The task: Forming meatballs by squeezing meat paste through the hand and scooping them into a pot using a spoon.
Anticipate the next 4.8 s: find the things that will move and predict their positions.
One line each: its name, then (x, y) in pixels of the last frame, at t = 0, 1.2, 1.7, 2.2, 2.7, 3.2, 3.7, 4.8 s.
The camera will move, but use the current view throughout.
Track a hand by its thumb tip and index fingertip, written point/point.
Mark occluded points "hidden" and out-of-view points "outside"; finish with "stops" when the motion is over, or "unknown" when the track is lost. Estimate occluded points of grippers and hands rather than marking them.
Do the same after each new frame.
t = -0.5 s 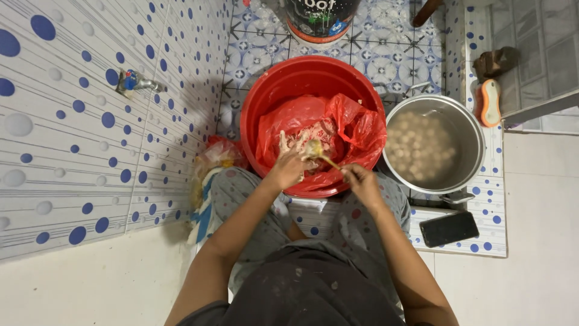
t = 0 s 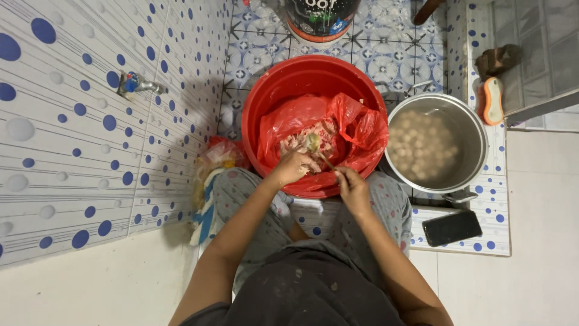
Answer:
small spoon: (326, 160) (318, 167) (311, 174) (327, 166) (325, 169) (322, 173) (328, 174) (332, 166)
pale meat paste: (306, 143) (314, 140) (313, 142) (315, 147) (315, 151) (311, 156) (319, 156) (321, 149)
left hand: (312, 169)/(321, 170) (282, 129)/(302, 126) (281, 126)/(315, 129) (309, 151)/(308, 134) (307, 150)/(308, 135) (277, 122)/(301, 117) (286, 126)/(295, 111) (302, 143)/(295, 117)
right hand: (336, 173)/(334, 170) (323, 178)/(320, 176) (319, 186)/(315, 183) (331, 182)/(328, 180) (332, 181)/(330, 182) (332, 184)/(327, 186) (339, 190)/(335, 188) (335, 186)/(331, 185)

